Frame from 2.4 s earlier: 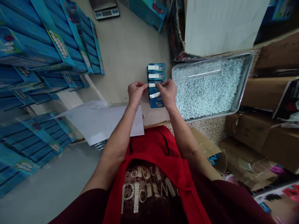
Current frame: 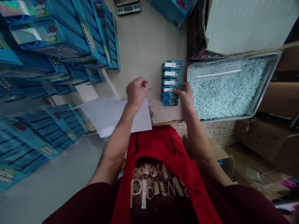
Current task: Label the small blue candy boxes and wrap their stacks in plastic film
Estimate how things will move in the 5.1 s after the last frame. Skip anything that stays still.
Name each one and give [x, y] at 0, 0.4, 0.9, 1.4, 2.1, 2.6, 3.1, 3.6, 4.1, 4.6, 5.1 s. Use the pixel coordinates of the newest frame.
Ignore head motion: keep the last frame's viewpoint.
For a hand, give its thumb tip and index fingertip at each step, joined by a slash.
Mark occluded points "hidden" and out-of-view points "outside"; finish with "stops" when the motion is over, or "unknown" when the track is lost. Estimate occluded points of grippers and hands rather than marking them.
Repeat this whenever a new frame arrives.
holographic label sheet: [135, 117] [134, 114] [131, 117] [136, 110] [132, 106] [118, 107] stops
small holographic label: hidden hidden hidden hidden hidden [160, 114] [164, 107] [159, 109] [159, 98] [166, 97] [166, 96]
left hand: [148, 88]/[146, 84] [127, 108]/[124, 101] [126, 109]/[128, 108] [126, 106]/[127, 106] [118, 105]/[123, 102] [144, 99]/[153, 103] [166, 114]/[163, 103] [158, 109]/[155, 110] [154, 100]/[153, 101] [164, 96]/[159, 98] unknown
right hand: [174, 88]/[181, 86] [154, 97]/[154, 95] [143, 107]/[139, 104] [128, 107]/[124, 102] [135, 115]/[134, 116] [162, 107]/[165, 109] [165, 105]/[165, 107] [164, 103]/[165, 106] [165, 98]/[166, 101] [171, 95]/[172, 98] [171, 94]/[172, 97]

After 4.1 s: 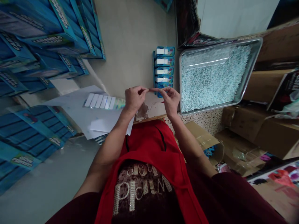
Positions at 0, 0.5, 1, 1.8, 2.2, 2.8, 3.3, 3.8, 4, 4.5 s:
small holographic label: [153, 90] [160, 87] [160, 87] stops
small holographic label: hidden hidden hidden [169, 96] [165, 99] [160, 95] stops
left hand: [147, 91]/[147, 93] [158, 87]/[153, 90] unknown
right hand: [159, 88]/[160, 92] [165, 85]/[166, 89] [165, 85]/[166, 88] [170, 83]/[176, 89] [166, 82]/[172, 90] [164, 91]/[174, 92] [164, 91]/[173, 91] [164, 92]/[174, 91] [166, 92]/[173, 91] [165, 81]/[172, 68]

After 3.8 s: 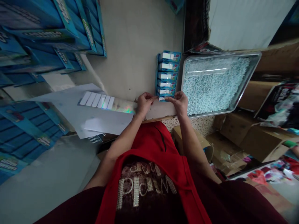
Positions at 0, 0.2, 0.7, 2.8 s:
stack of small blue candy boxes: [167, 76] [167, 76] [167, 77] [155, 84]
holographic label sheet: [107, 103] [107, 103] [107, 103] [94, 116]
large white backing paper: [78, 111] [78, 111] [78, 111] [68, 124]
left hand: [157, 95]/[153, 98] [152, 90]/[151, 90] [156, 76]/[155, 69] [99, 133]/[93, 134]
right hand: [165, 97]/[175, 97] [168, 97]/[174, 97] [167, 86]/[175, 74] [114, 111]/[115, 112]

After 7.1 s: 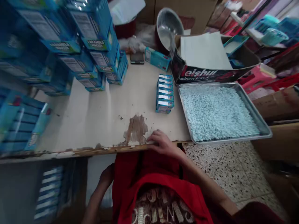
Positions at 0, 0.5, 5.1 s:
left hand: [115, 169]/[120, 169] [139, 134]/[130, 128] [132, 89]/[131, 91]
right hand: [149, 147]/[147, 143] [169, 146]/[166, 144] [233, 46]/[241, 38]

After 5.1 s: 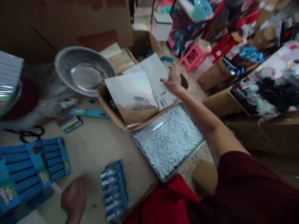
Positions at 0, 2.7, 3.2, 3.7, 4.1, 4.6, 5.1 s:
stack of small blue candy boxes: [114, 190] [114, 190] [114, 190] [114, 190] [114, 190] [113, 189] [118, 206]
pile of plastic film sleeves: [117, 59] hidden hidden [150, 178] [146, 165] stops
single clear plastic film sleeve: hidden hidden hidden hidden [156, 132] [164, 126] [98, 220]
left hand: [83, 181]/[84, 175] [99, 131]/[89, 131] [101, 134]/[93, 132] outside/[95, 216] [155, 188]/[157, 180] [126, 194]/[96, 215] unknown

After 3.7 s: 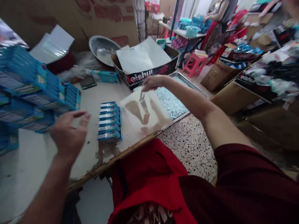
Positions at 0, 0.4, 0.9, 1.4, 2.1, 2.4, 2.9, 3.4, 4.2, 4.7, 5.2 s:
stack of small blue candy boxes: [109, 121] [109, 121] [109, 122] [111, 134] [115, 155] [115, 155] [115, 155] [115, 155] [115, 155] [115, 155] [111, 159]
single clear plastic film sleeve: hidden [154, 87] [156, 61] [92, 109] [70, 118] [94, 117] [107, 126] [107, 120] [109, 125] [108, 127] [97, 128]
left hand: [95, 113]/[90, 111] [152, 138]/[154, 127] [121, 135]/[90, 137] unknown
right hand: [143, 90]/[146, 88] [160, 82]/[162, 84] [155, 64]/[154, 64] [94, 117]/[98, 114] [70, 113]/[76, 115] [99, 121]/[94, 111] [114, 124]/[114, 126] [125, 128]/[126, 130] [123, 128]/[125, 133] [124, 134]/[127, 137] [116, 140]/[114, 142]

